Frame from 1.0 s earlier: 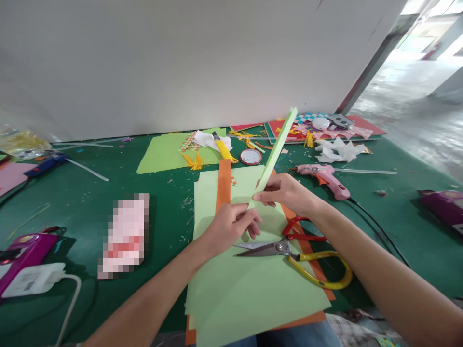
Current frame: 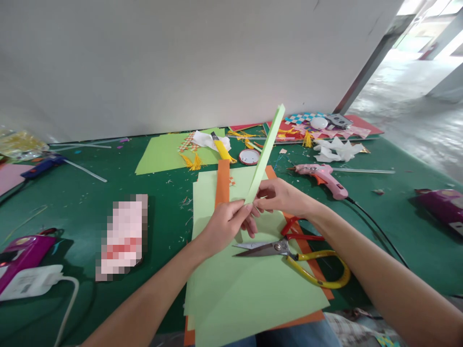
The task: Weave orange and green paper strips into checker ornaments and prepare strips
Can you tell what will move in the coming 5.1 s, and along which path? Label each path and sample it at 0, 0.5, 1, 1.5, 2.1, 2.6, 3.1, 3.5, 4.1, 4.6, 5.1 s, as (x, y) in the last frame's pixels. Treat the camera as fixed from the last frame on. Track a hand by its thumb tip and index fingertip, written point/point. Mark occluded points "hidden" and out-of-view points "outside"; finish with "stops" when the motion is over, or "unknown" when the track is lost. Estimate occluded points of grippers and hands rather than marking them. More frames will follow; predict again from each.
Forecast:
light green paper strip: (265, 154) (266, 164) (262, 173) (260, 185) (252, 202) (243, 226) (241, 222) (266, 184) (263, 215) (259, 214) (259, 214)
orange paper strip: (222, 188) (222, 188) (222, 188) (222, 188) (222, 188) (222, 188) (222, 188) (222, 188) (220, 174) (221, 189) (223, 177)
left hand: (253, 205)/(259, 220) (256, 208)/(259, 225) (254, 206)/(258, 220) (254, 208)/(255, 225) (255, 208)/(255, 227) (257, 211)/(256, 231) (256, 207)/(255, 226) (254, 205)/(254, 225) (222, 200)/(228, 180) (211, 196)/(220, 178) (220, 201)/(229, 183)
right hand: (256, 205)/(254, 208) (262, 200)/(262, 201) (260, 199)/(258, 200) (266, 190)/(269, 194) (265, 189)/(269, 192) (268, 187)/(273, 188) (258, 189)/(264, 195) (279, 154)/(285, 168) (254, 180)/(256, 186) (256, 183)/(256, 169) (255, 187)/(251, 177)

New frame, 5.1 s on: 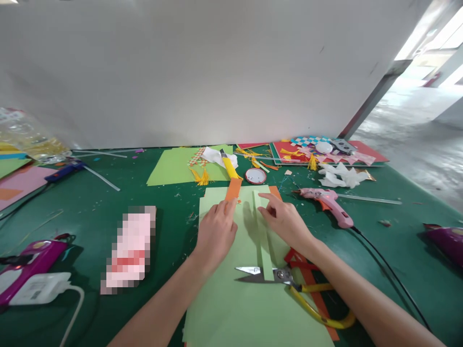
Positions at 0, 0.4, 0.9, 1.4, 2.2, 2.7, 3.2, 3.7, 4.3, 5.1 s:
orange paper strip: (231, 196) (230, 198) (252, 226) (252, 224) (251, 231) (245, 237) (245, 241) (249, 248) (240, 258) (234, 271)
left hand: (227, 219)/(236, 202) (221, 217)/(228, 201) (249, 215)/(249, 203) (256, 223)/(251, 206) (257, 224)/(255, 208) (257, 227)/(260, 228) (255, 240)/(270, 233) (265, 235)/(269, 232) (266, 231)/(265, 235) (263, 228)/(262, 240)
right hand: (262, 209)/(258, 197) (262, 210)/(256, 199) (256, 212)/(263, 222) (266, 200)/(267, 210) (260, 209)/(265, 220) (262, 207)/(269, 219) (269, 215)/(267, 220) (263, 212)/(250, 207) (258, 213)/(248, 212) (255, 214)/(252, 220)

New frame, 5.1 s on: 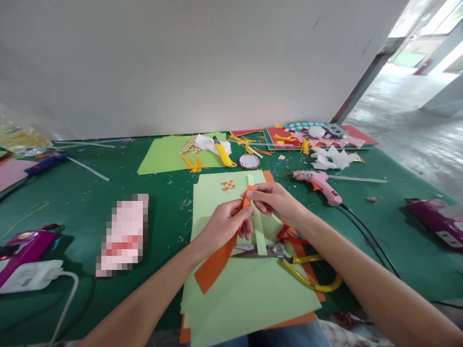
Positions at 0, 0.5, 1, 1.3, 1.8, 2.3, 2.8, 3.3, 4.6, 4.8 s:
orange paper strip: (226, 247) (226, 251) (229, 251) (228, 251) (229, 251) (230, 251) (231, 251) (229, 246) (240, 224) (240, 224)
left hand: (254, 207)/(254, 218) (255, 207)/(255, 222) (255, 207)/(257, 222) (255, 208)/(257, 223) (255, 206)/(257, 222) (255, 205)/(257, 222) (254, 206)/(258, 221) (253, 207)/(257, 225) stops
right hand: (246, 194)/(244, 201) (245, 196)/(243, 206) (246, 196)/(243, 206) (246, 195)/(242, 206) (246, 195)/(245, 206) (246, 194)/(246, 205) (245, 194)/(246, 207) (255, 178)/(253, 201) (251, 193)/(265, 202) (247, 197)/(256, 205)

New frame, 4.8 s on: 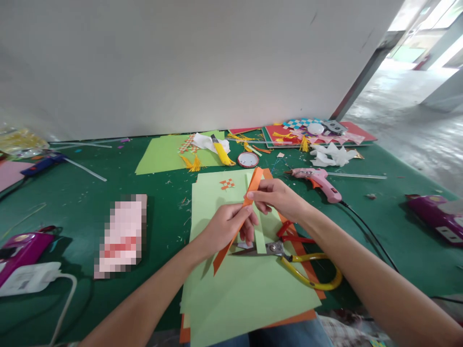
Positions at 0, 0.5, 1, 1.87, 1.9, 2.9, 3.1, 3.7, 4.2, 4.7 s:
orange paper strip: (239, 224) (241, 218) (241, 218) (245, 211) (246, 210) (250, 202) (251, 198) (254, 191) (254, 188) (254, 185)

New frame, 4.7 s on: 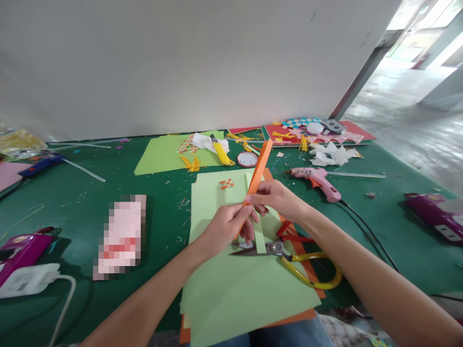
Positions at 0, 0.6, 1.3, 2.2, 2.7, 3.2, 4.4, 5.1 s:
orange paper strip: (254, 185) (255, 181) (258, 177) (261, 169) (259, 166) (258, 165) (262, 165) (262, 167)
right hand: (245, 199)/(252, 207) (246, 199)/(253, 207) (246, 195)/(258, 202) (246, 196)/(260, 201) (244, 199)/(256, 206) (243, 202)/(253, 209) (245, 198)/(253, 204) (246, 196)/(254, 202)

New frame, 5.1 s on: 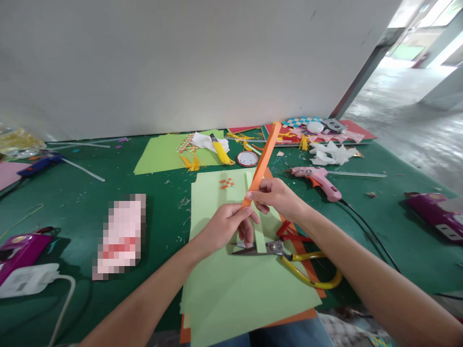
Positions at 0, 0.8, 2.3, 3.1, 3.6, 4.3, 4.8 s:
orange paper strip: (262, 166) (247, 180) (256, 167) (250, 195) (242, 212) (238, 234) (237, 240)
left hand: (254, 208)/(256, 223) (252, 205)/(257, 219) (258, 208)/(262, 212) (251, 204)/(256, 224) (249, 199)/(255, 217) (250, 201)/(254, 220) (251, 207)/(254, 224)
right hand: (246, 196)/(254, 202) (249, 200)/(256, 204) (255, 187)/(261, 191) (257, 184)/(267, 186) (247, 197)/(254, 198) (247, 197)/(254, 199) (253, 186)/(259, 188)

